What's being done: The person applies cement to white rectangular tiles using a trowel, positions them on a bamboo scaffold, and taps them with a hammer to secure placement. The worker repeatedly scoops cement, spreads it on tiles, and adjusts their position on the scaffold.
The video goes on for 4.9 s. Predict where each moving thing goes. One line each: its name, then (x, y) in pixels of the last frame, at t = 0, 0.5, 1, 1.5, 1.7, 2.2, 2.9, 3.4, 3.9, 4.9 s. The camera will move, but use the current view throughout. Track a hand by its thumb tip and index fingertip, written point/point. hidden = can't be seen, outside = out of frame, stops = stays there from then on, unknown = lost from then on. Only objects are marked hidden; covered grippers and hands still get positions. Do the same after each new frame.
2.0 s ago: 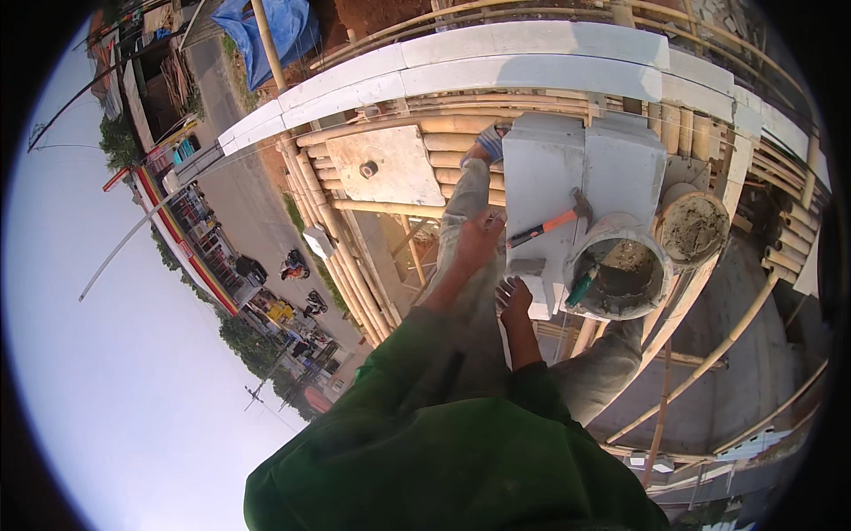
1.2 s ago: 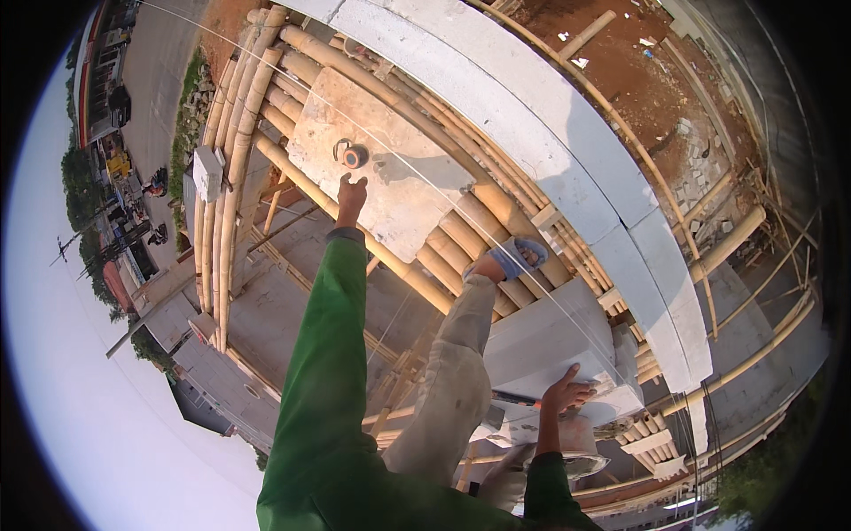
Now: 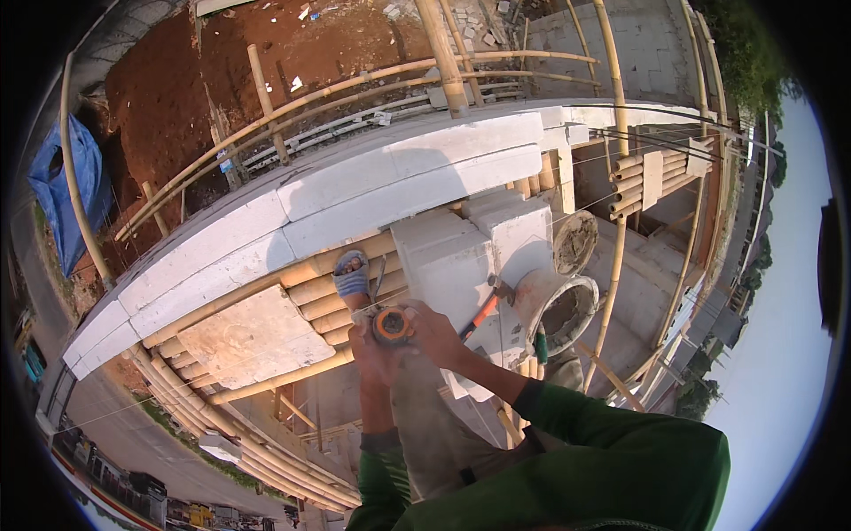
orange and black tape measure: (391, 325) (597, 279) (586, 254) (520, 213) (504, 216) (465, 204) (468, 195) stops
left hand: (370, 321)/(388, 310) (546, 296)/(544, 264) (451, 254)/(443, 244) (474, 210)/(456, 209) (461, 214)/(439, 211) (442, 203)/(422, 202) (444, 192)/(426, 190) (447, 187)/(424, 190) stops
right hand: (410, 312)/(401, 307) (544, 270)/(530, 281) (634, 216)/(627, 213) (551, 181)/(541, 181) (534, 173)/(526, 176) (562, 196)/(552, 195) (577, 362)/(577, 360) (581, 357)/(578, 360) (575, 360)/(574, 363) (574, 360)/(573, 363)

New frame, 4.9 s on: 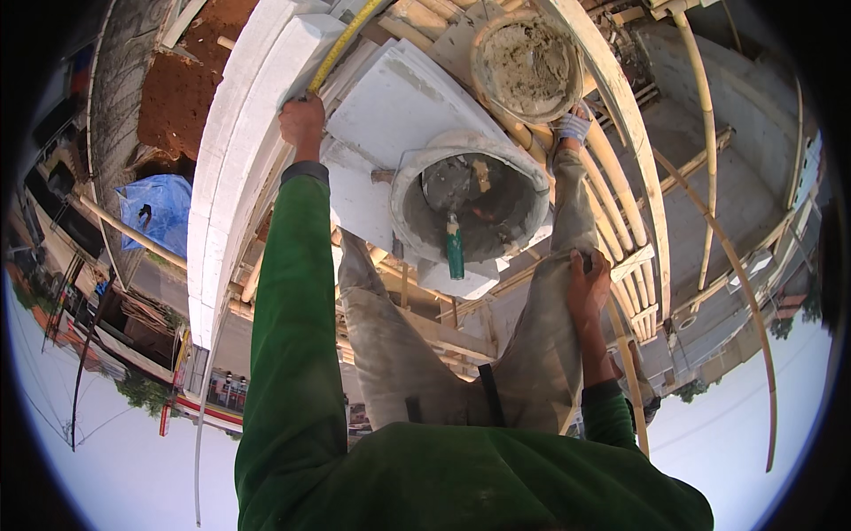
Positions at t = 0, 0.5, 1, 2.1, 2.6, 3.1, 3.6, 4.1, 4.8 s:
orange and black tape measure: (300, 101) (301, 100) (304, 101) (302, 240) (329, 230) (309, 230) stops
green-handled trowel: (452, 224) (452, 224) (452, 224) (452, 224) (452, 224) (452, 224) (453, 219) (502, 224) (477, 232)
small cut white block: (455, 279) (455, 279) (455, 279) (455, 279) (455, 279) (455, 279) (437, 267) (440, 272) (405, 257)
left hand: (311, 94)/(298, 107) (313, 93)/(301, 106) (320, 90)/(311, 105) (324, 227)/(301, 235) (341, 223)/(330, 232) (319, 222)/(323, 225) (450, 263)/(445, 272) (455, 259)/(420, 279) (434, 253)/(385, 259)
right hand: (577, 253)/(586, 256) (577, 253)/(584, 250) (582, 250)/(586, 244) (590, 235)/(596, 226) (586, 251)/(593, 243) (584, 246)/(598, 246) (447, 235)/(470, 220) (511, 239)/(524, 227) (484, 255)/(495, 239)

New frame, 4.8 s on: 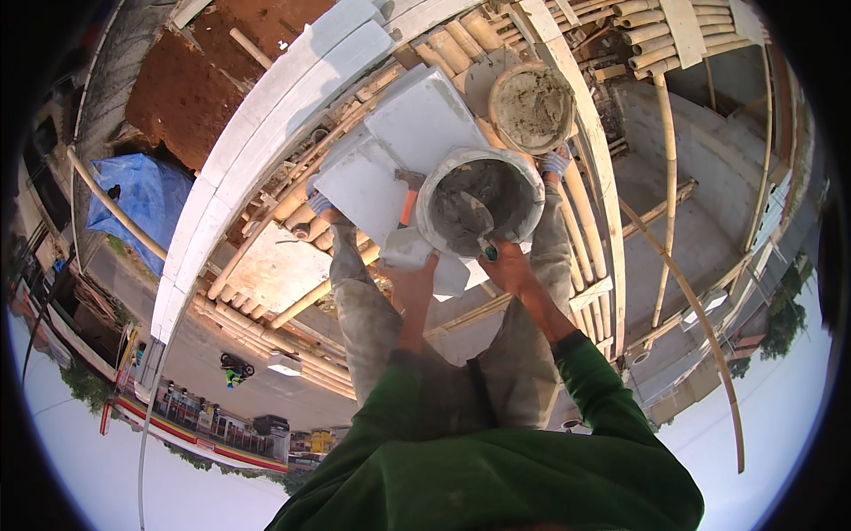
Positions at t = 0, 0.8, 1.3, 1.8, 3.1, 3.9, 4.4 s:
green-handled trowel: (480, 232) (538, 345) outside outside hidden outside hidden
small cut white block: (408, 252) (369, 332) outside outside hidden hidden hidden
left hand: (434, 252)/(384, 256) (396, 359)/(298, 250) unknown
right hand: (480, 257)/(488, 245) (530, 374)/(528, 368) outside outside outside unknown

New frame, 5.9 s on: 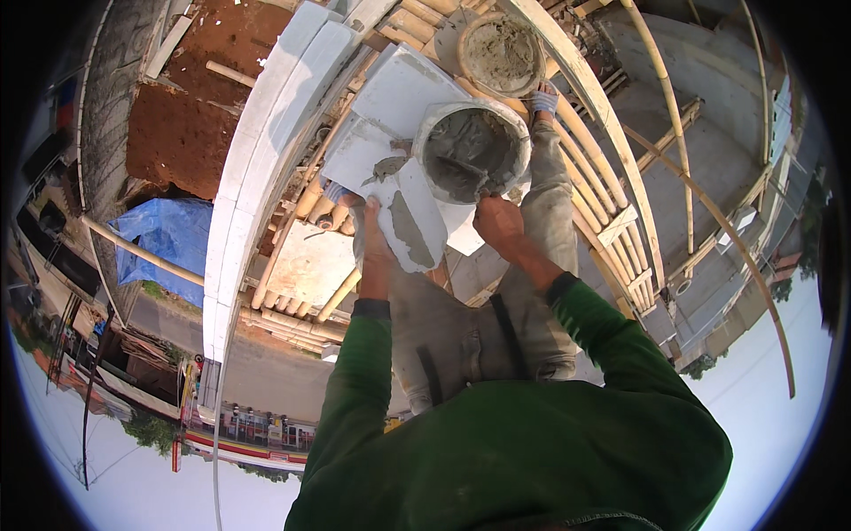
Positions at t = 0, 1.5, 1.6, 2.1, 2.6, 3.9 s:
green-handled trowel: (476, 186) (485, 202) (502, 177) (498, 161) stops
small cut white block: (404, 216) (420, 204) (407, 200) (420, 174) (530, 151) outside
left hand: (366, 198)/(391, 186) (383, 175)/(402, 153) (345, 177)/(382, 158) (336, 183)/(377, 147) (598, 255)/(453, 148) (289, 47)/(269, 67)
right hand: (482, 209)/(486, 203) (499, 201)/(498, 175) (521, 212)/(520, 189) (465, 234)/(503, 203) (564, 201)/(572, 150) outside

